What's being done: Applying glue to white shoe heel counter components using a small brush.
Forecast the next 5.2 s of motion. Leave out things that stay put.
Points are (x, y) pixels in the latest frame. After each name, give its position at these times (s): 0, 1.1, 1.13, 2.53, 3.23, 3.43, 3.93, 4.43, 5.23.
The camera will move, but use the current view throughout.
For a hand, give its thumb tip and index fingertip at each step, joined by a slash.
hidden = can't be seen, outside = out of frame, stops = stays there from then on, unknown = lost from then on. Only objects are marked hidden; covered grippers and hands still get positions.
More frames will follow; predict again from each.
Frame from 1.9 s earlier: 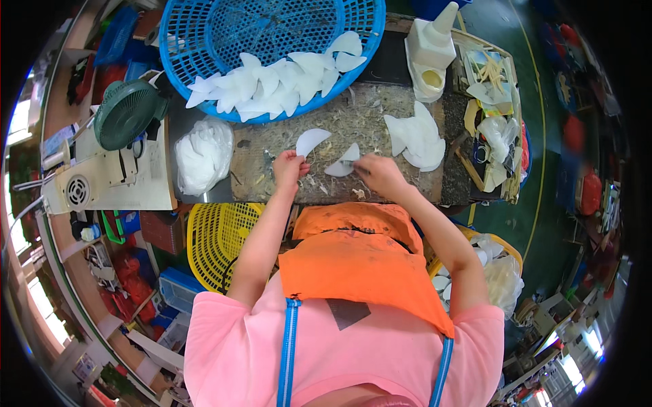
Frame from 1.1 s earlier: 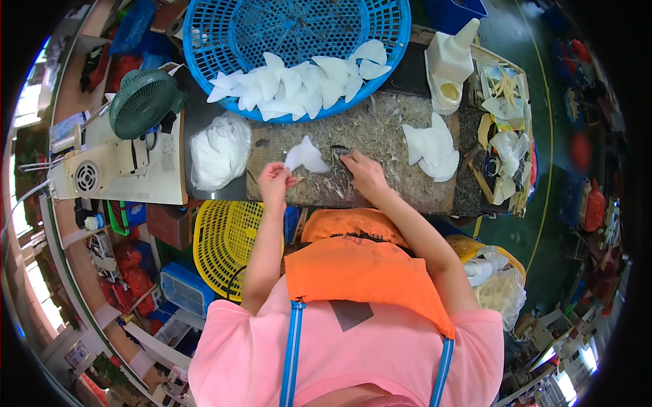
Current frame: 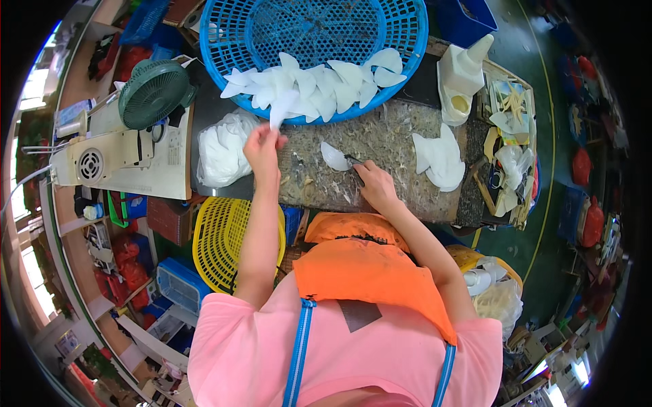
small dark glue brush: (354, 161) (353, 160) (353, 160) (460, 102) (372, 147) (385, 146) (388, 163) (425, 141) (413, 146)
white crescent heel counter: (282, 107) (288, 68) (288, 68) (288, 68) (288, 68) (288, 68) hidden hidden hidden
white crescent heel counter: (333, 157) (333, 157) (333, 157) (335, 165) (365, 148) (369, 142) (337, 66) (346, 71) (346, 71)
white crescent heel counter: (423, 152) (423, 152) (423, 152) (423, 152) (423, 152) (423, 152) (423, 152) (423, 152) (408, 143)
left hand: (275, 131)/(272, 126) (290, 131)/(266, 114) (296, 145)/(268, 127) (315, 163)/(318, 154) (357, 165)/(356, 161) (354, 162)/(357, 157) (371, 70)/(360, 72) (405, 131)/(408, 123) (397, 163)/(398, 162)
right hand: (366, 181)/(357, 168) (362, 172)/(358, 165) (363, 172)/(359, 165) (458, 103)/(461, 102) (378, 150)/(375, 143) (386, 152)/(386, 143) (392, 180)/(390, 171) (431, 149)/(425, 139) (418, 144)/(420, 144)

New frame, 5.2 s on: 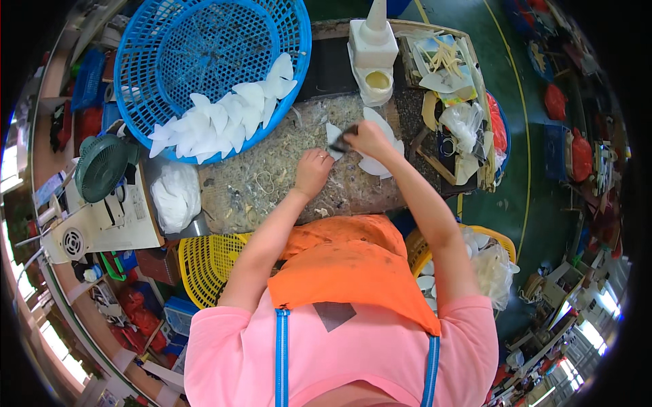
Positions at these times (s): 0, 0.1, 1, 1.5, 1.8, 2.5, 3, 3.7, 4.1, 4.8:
small dark glue brush: (343, 140) (345, 124) (378, 155) (388, 166) (389, 164) (410, 130) (377, 111) (319, 133) (326, 159) (325, 158)
white crescent heel counter: (334, 140) (338, 140) (325, 101) (324, 88) (276, 73) (256, 82) stops
white crescent heel counter: hidden hidden hidden hidden hidden (309, 145) (309, 145) (314, 148) (296, 158) (292, 153)
left hand: (330, 164)/(330, 162) (332, 163)/(333, 160) (321, 108)/(321, 96) (308, 100)/(313, 95) (271, 74)/(267, 67) (328, 189)/(341, 176) (305, 182)/(303, 170) (305, 160)/(304, 150) (282, 178)/(283, 174) (276, 159)/(275, 156)
right hand: (347, 137)/(350, 135) (343, 125)/(344, 120) (380, 154)/(380, 154) (393, 165)/(391, 168) (394, 164)/(392, 164) (411, 133)/(410, 129) (373, 111)/(373, 106) (324, 133)/(322, 130) (323, 168)/(319, 164) (329, 159)/(333, 156)

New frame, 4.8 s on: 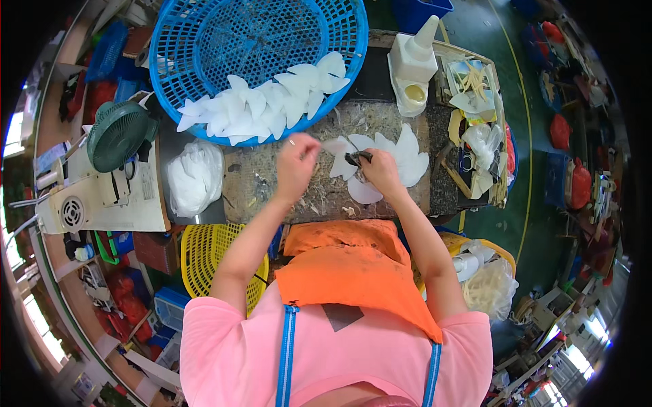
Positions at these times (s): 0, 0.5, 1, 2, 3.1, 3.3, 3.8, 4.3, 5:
small dark glue brush: (357, 158) (350, 160) (416, 93) (357, 168) (419, 94) (367, 144) (381, 157) (378, 153) (417, 93)
white crescent heel counter: (334, 147) (318, 55) (318, 55) (318, 55) (318, 55) (318, 55) (318, 55) hidden hidden
white crescent heel counter: (340, 166) (340, 166) (343, 157) (314, 36) (338, 38) stops
white crescent heel counter: hidden hidden (349, 158) (349, 158) (352, 115) (356, 132) (362, 124) (321, 44) (314, 56)
left hand: (316, 151)/(316, 148) (333, 95)/(339, 88) (327, 148)/(330, 144) (313, 50)/(318, 46) (342, 132)/(343, 130) (348, 156)/(350, 154) (357, 135)/(357, 131) (324, 35)/(323, 42) (355, 145)/(354, 137)
right hand: (361, 159)/(364, 157) (359, 175)/(351, 165) (422, 97)/(423, 91) (362, 171)/(363, 165) (420, 99)/(424, 92) (371, 144)/(370, 139) (386, 160)/(385, 156) (380, 155)/(383, 155) (418, 99)/(416, 91)

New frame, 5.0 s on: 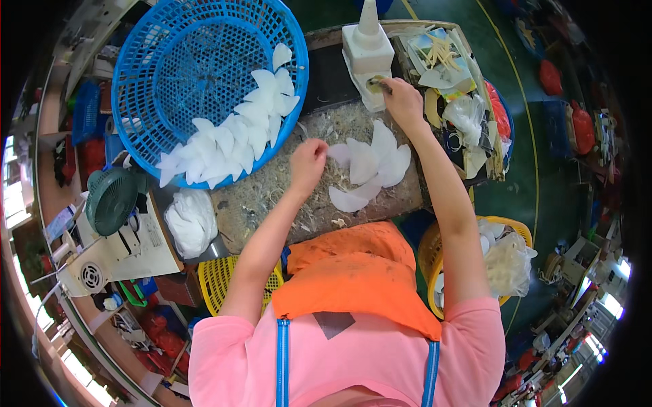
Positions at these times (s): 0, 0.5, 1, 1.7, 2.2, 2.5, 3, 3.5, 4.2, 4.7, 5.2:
small dark glue brush: (381, 84) (348, 167) (371, 160) (385, 131) (361, 155) (355, 168) (373, 164) (369, 145) (378, 82) (374, 151) (380, 166)
white crescent heel counter: (338, 154) (342, 149) (254, 54) (264, 59) stops
white crescent heel counter: (360, 160) (360, 160) (360, 160) (359, 155) (346, 154) (346, 154) (237, 78) (235, 98) stops
white crescent heel counter: hidden hidden hidden hidden hidden hidden (369, 156) (369, 156) (356, 147) (350, 145) (208, 101)
left hand: (330, 155)/(326, 148) (332, 173)/(332, 170) (257, 72)/(254, 69) (345, 155)/(344, 145) (342, 180)/(345, 177) (333, 168)/(332, 162) (238, 101)/(236, 100) (348, 138)/(351, 128) (343, 160)/(346, 156) (337, 169)/(337, 165) (209, 119)/(208, 117)
right hand: (383, 90)/(380, 82) (349, 162)/(348, 157) (376, 163)/(378, 160) (382, 132)/(384, 129) (363, 156)/(361, 153) (363, 168)/(361, 164) (375, 167)/(375, 162) (379, 148)/(370, 139) (381, 89)/(384, 78) (377, 155)/(375, 151) (382, 170)/(382, 165)

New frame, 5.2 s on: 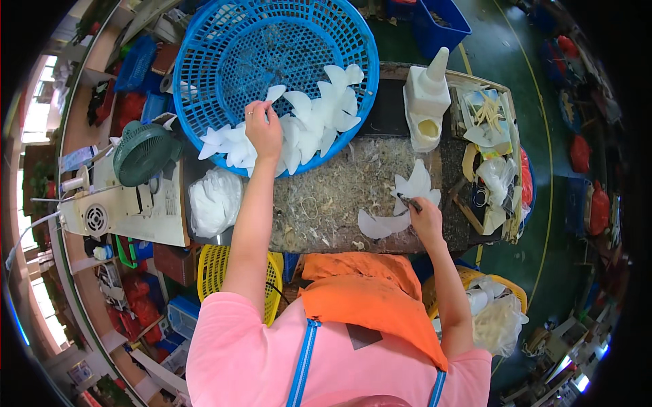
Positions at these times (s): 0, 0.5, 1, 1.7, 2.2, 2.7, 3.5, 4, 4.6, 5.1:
small dark glue brush: (410, 201) (404, 184) (431, 127) (386, 160) (418, 196) (413, 195) (445, 213) (440, 164) (429, 158) (405, 198)
white crescent heel counter: (275, 93) (277, 108) stops
white crescent heel counter: (401, 189) (401, 189) (405, 184) (385, 179) (385, 179) (241, 94) (254, 115) stops
white crescent heel counter: (372, 227) (372, 227) (372, 227) (372, 227) (372, 227) (372, 227) (359, 207) (370, 187) (382, 163) (382, 164)
white crescent heel counter: (395, 223) (395, 223) (395, 223) (395, 223) (395, 223) (395, 223) (395, 223) (397, 222) (388, 158) (388, 158)
left hand: (270, 109)/(270, 107) (389, 175)/(394, 165) (389, 179)/(390, 175) (363, 179)/(364, 172) (377, 166)/(378, 163) (237, 104)/(242, 97) (380, 220)/(385, 213) (377, 218)/(379, 216) (368, 173)/(361, 168) (380, 184)/(382, 171)
right hand: (410, 205)/(412, 201) (414, 198)/(407, 190) (435, 131)/(435, 128) (398, 176)/(390, 165) (418, 201)/(419, 194) (414, 199)/(415, 192) (442, 216)/(442, 212) (441, 169)/(441, 165) (424, 159)/(423, 155) (411, 203)/(408, 197)

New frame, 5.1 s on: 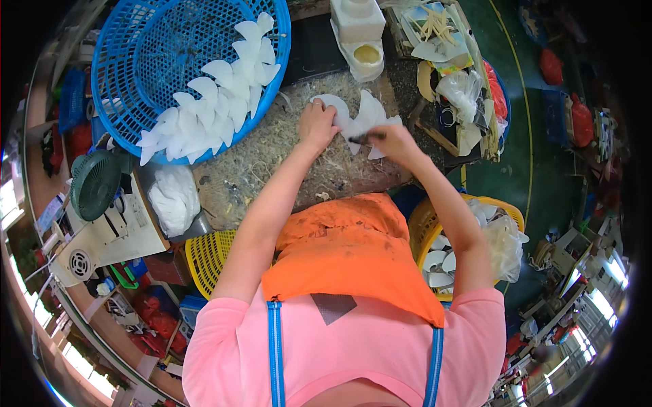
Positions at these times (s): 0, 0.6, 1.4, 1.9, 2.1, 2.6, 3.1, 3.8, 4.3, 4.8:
small dark glue brush: (365, 137) (341, 111) (354, 112) (353, 83) (355, 83) (371, 56) (343, 123) (333, 165) (348, 172) (344, 172)
white crescent heel counter: (332, 107) (326, 108) (199, 113) (136, 127) stops
white crescent heel counter: (352, 132) (352, 132) (352, 132) (352, 132) (352, 132) (340, 113) (328, 123) (328, 145) (332, 144) (336, 142)
left hand: (335, 128)/(334, 114) (322, 137)/(324, 134) (249, 106)/(247, 99) (119, 127)/(116, 139) (217, 76)/(216, 71) (342, 91)/(344, 78) (323, 147)/(325, 143) (327, 127)/(326, 119) (347, 124)/(346, 119) (269, 123)/(266, 114)
right hand: (372, 141)/(369, 136) (345, 105)/(342, 99) (361, 118)/(356, 108) (354, 86)/(355, 81) (361, 90)/(355, 81) (376, 61)/(375, 57) (347, 123)/(346, 122) (356, 182)/(343, 174) (360, 187)/(346, 174) (352, 198)/(348, 178)

